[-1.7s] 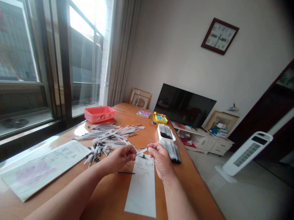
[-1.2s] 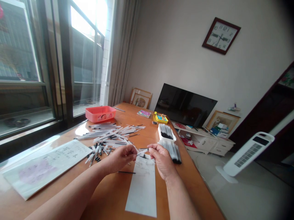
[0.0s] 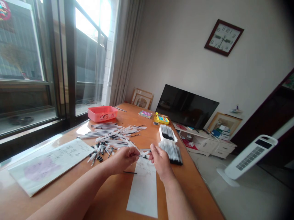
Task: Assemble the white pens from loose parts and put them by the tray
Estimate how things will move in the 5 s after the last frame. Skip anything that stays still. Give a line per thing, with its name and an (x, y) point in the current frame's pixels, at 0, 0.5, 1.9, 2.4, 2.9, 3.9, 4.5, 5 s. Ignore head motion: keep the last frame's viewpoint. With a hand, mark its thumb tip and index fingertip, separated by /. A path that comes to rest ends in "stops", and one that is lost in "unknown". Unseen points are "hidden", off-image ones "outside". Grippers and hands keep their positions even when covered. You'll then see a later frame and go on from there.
white pen: (145, 153) (145, 153) (144, 152) (145, 150) (145, 151) (154, 153) (154, 153) (154, 151)
left hand: (141, 158)/(139, 160) (141, 158)/(139, 159) (141, 158)/(137, 160) (141, 153)/(138, 161) (139, 157)/(136, 159) (134, 159)/(138, 158) (133, 158)/(136, 158) (138, 154)/(137, 155)
right hand: (153, 145)/(150, 155) (153, 145)/(148, 150) (152, 145)/(147, 149) (153, 145)/(149, 149) (151, 145)/(149, 152) (162, 145)/(163, 151) (163, 145)/(163, 150) (167, 144)/(166, 149)

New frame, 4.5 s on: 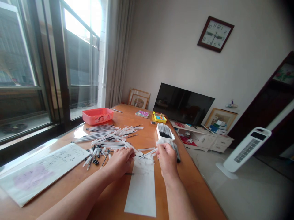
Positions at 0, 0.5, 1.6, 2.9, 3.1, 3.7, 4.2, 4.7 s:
white pen: (151, 152) (150, 150) (129, 151) (130, 151) (129, 148) (150, 139) (172, 148) (169, 149)
translucent pen cap: hidden (135, 153) (124, 143) (126, 145) (124, 143) (144, 132) hidden hidden
left hand: (129, 159)/(133, 159) (134, 155)/(134, 156) (126, 139)/(127, 138) (128, 140)/(127, 138) (124, 138)/(123, 135) (122, 136)/(118, 132) (120, 135)/(116, 133) (119, 135)/(116, 133)
right hand: (158, 144)/(159, 149) (162, 142)/(162, 148) (130, 159)/(128, 153) (132, 159)/(129, 154) (136, 153)/(135, 157) (158, 146)/(157, 150) (172, 150)/(172, 154) (171, 151)/(171, 154)

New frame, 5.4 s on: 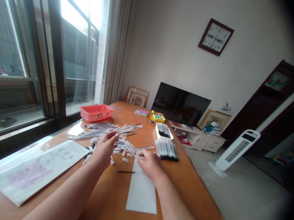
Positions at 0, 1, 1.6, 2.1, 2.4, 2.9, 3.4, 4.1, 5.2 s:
white pen barrel: hidden hidden (103, 129) (93, 130) (93, 133) (93, 134) (89, 133) (80, 131) (81, 133)
left hand: (121, 133)/(117, 132) (131, 139)/(131, 142) (110, 128)/(111, 128) (100, 127)/(100, 127) (94, 126)/(99, 126) (93, 124)/(99, 126) (90, 123)/(95, 125) (80, 120)/(86, 123) (81, 122)/(86, 123)
right hand: (141, 158)/(140, 157) (141, 151)/(140, 154) (152, 151)/(149, 151) (148, 147)/(144, 147) (137, 150)/(134, 151) (130, 146)/(127, 147) (127, 143)/(125, 143) (112, 144)/(110, 143) (112, 148)/(111, 151)

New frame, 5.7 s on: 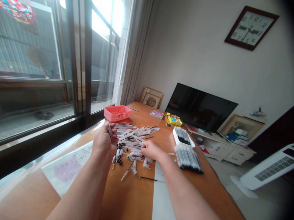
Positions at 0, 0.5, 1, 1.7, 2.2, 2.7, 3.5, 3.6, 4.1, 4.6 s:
white pen barrel: (111, 132) (113, 132) (116, 133) (117, 134) (130, 136) (155, 148) (155, 152) (156, 152) (154, 148) (153, 147)
black ink refill: (128, 169) (128, 169) (128, 169) (126, 168) (166, 136) (178, 140) (175, 141) (169, 150) hidden hidden
left hand: (110, 123)/(115, 125) (113, 124)/(118, 125) (118, 125)/(121, 126) (118, 126)/(122, 126) (132, 128)/(137, 132) (160, 146)/(161, 154) (160, 147)/(162, 156) (160, 146)/(162, 155) (159, 143)/(160, 152) (157, 142)/(158, 151)
right hand: (144, 152)/(142, 153) (151, 150)/(149, 149) (147, 154)/(143, 153) (136, 162)/(132, 161) (163, 143)/(164, 143) (174, 137)/(175, 137) (165, 142)/(163, 144) (166, 142)/(162, 144) (168, 156)/(166, 158) (166, 161)/(166, 161)

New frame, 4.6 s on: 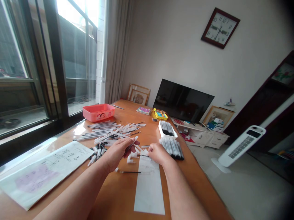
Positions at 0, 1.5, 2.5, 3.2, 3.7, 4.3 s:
white pen barrel: (132, 142) (136, 146) (138, 147) stops
small pen tip: (148, 152) (143, 142) (142, 146) (142, 146) hidden hidden
left hand: (135, 137)/(139, 145) (140, 144)/(141, 152) (141, 147)/(141, 153) (141, 148)/(138, 154) stops
right hand: (150, 154)/(149, 154) (145, 142)/(145, 141) (143, 145)/(144, 146) (142, 142)/(145, 148) (141, 141)/(145, 150) (142, 143)/(144, 148)

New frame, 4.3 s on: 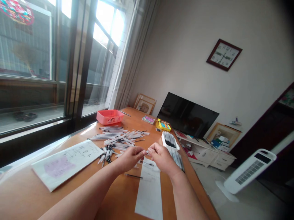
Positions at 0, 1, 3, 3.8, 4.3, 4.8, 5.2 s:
white pen barrel: (145, 152) (152, 160) (157, 156) (156, 156) (144, 154) stops
translucent pen cap: hidden hidden hidden (146, 158) (140, 147) stops
left hand: (147, 152)/(144, 160) (152, 162)/(148, 168) (133, 164)/(135, 165) (146, 157)/(142, 160) (140, 143)/(139, 145) stops
right hand: (149, 149)/(150, 153) (156, 154)/(157, 164) (168, 150)/(166, 156) (168, 150)/(166, 155) (147, 160)/(145, 158) (146, 161)/(144, 159) (145, 162)/(142, 157)

